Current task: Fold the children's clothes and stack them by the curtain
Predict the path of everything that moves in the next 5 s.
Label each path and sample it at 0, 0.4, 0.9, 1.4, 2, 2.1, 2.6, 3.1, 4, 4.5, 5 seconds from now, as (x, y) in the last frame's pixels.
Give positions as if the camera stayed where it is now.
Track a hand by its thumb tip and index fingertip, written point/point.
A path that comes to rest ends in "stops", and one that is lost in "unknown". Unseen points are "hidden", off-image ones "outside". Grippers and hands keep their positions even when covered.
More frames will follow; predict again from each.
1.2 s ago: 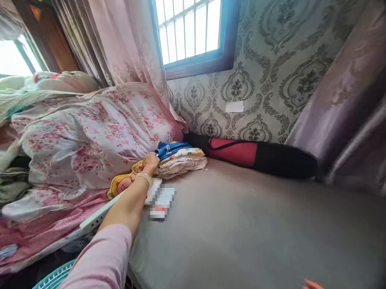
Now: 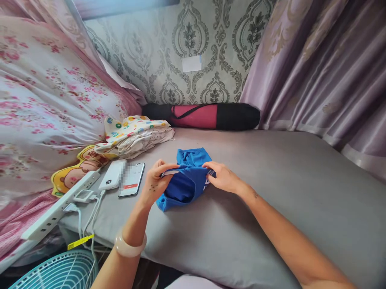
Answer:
blue Pepsi T-shirt: (187, 178) (208, 181) (203, 205) (213, 204) (223, 195) (230, 192) (249, 192) (247, 181) (261, 121) (254, 121) (240, 153)
left hand: (175, 171)/(179, 167) (182, 169)/(182, 167) (195, 171)/(192, 170) (211, 178)/(213, 178) (197, 174)/(196, 186) (195, 177)/(198, 184) (216, 199)/(209, 191) (197, 163)/(195, 163) (207, 25)/(198, 36) (204, 18)/(204, 29) unknown
right hand: (209, 174)/(202, 169) (220, 208)/(209, 211) (201, 182)/(197, 174) (230, 181)/(226, 181) (235, 166)/(233, 165) (246, 160)/(245, 159) (262, 156)/(261, 155) (284, 136)/(274, 137) outside outside unknown

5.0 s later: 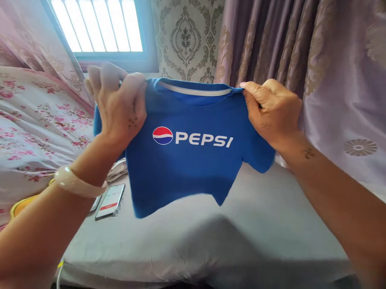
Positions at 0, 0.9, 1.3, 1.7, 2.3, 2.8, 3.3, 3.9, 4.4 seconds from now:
blue Pepsi T-shirt: (186, 146) (195, 205) (192, 197) (192, 198) (194, 198) (194, 198) (193, 194) (192, 184) (192, 183)
left hand: (144, 87)/(149, 86) (178, 163)/(178, 166) (178, 161)/(174, 164) unknown
right hand: (246, 92)/(241, 86) (207, 163)/(206, 164) (207, 158)/(210, 164) (218, 166)/(219, 167) (223, 164)/(222, 166) (204, 161)/(204, 162) (210, 158)/(210, 161) (226, 191)/(225, 194) (225, 205)/(223, 205)

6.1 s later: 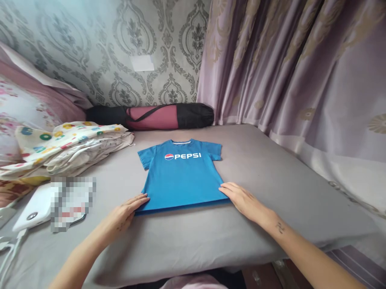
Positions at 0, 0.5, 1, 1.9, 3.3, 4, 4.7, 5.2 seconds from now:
blue Pepsi T-shirt: (182, 175) (183, 174) (182, 178) (182, 178) (181, 176) (181, 178) (179, 179) (174, 177)
left hand: (132, 212)/(149, 200) (133, 213)/(150, 203) (161, 179)/(161, 178) (152, 185)/(152, 183) (225, 150)/(216, 149) (201, 135)/(201, 136) (187, 145)/(189, 139) (212, 201)/(212, 184)
right hand: (232, 195)/(217, 192) (231, 198)/(224, 202) (209, 171)/(205, 171) (227, 220)/(216, 210) (223, 188)/(224, 190) (222, 192)/(214, 188) (203, 179)/(199, 184) (190, 152)/(194, 147)

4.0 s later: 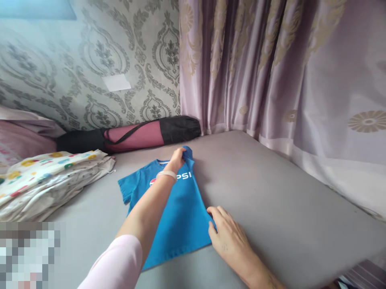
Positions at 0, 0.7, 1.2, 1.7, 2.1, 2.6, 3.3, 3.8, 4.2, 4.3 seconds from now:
blue Pepsi T-shirt: (169, 207) (166, 209) (160, 206) (160, 206) (160, 206) (160, 206) (159, 209) (161, 208) (173, 204) (174, 203)
left hand: (188, 150)/(188, 151) (174, 164)/(175, 157) (206, 235)/(204, 210) (209, 265)/(211, 231) (163, 258)/(167, 229) (110, 267)/(108, 251) (110, 262)/(108, 272) (111, 259)/(108, 274) (138, 260)/(147, 253) (144, 258)/(155, 246)
right hand: (215, 222)/(206, 216) (191, 209)/(187, 215) (178, 171)/(182, 163) (177, 163)/(181, 156) (180, 192)/(183, 179) (180, 216)/(183, 195) (119, 194)/(123, 195) (131, 173)/(127, 177) (165, 165)/(165, 164) (168, 165)/(168, 166)

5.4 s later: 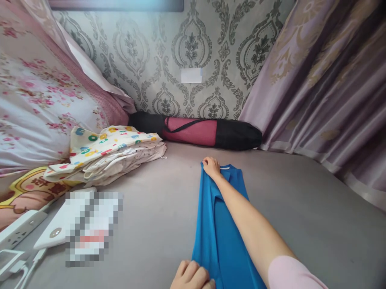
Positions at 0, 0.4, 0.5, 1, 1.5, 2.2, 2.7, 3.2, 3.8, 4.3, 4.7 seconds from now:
blue Pepsi T-shirt: (223, 221) (228, 222) (228, 223) (228, 223) (227, 222) (234, 237) (229, 223) stops
right hand: (204, 160)/(203, 161) (222, 166)/(222, 168) (224, 173)/(225, 173) (219, 172)/(219, 165) (217, 186)/(214, 181) (223, 194)/(215, 189) (201, 180)/(203, 173) (199, 165)/(198, 164) (206, 162)/(201, 160) (217, 181)/(218, 171) (242, 250)/(240, 222)

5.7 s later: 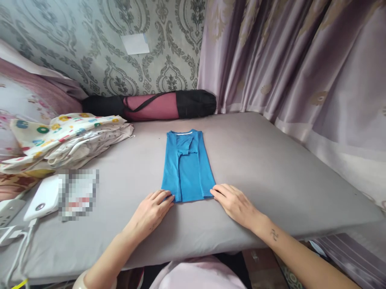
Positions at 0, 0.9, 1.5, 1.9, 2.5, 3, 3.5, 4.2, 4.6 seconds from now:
blue Pepsi T-shirt: (188, 165) (187, 160) (187, 157) stops
left hand: (171, 205)/(176, 199) (170, 168)/(174, 169) (176, 163)/(176, 154) (182, 172)/(179, 161) (151, 167)/(148, 158) (150, 167)/(148, 159) (153, 163)/(153, 159) (171, 177)/(173, 175) (172, 175)/(175, 171)
right hand: (219, 198)/(209, 195) (214, 164)/(208, 166) (202, 161)/(201, 153) (195, 170)/(198, 158) (190, 169)/(183, 159) (173, 173)/(169, 163) (160, 174)/(159, 163) (210, 176)/(204, 178) (212, 175)/(205, 176)

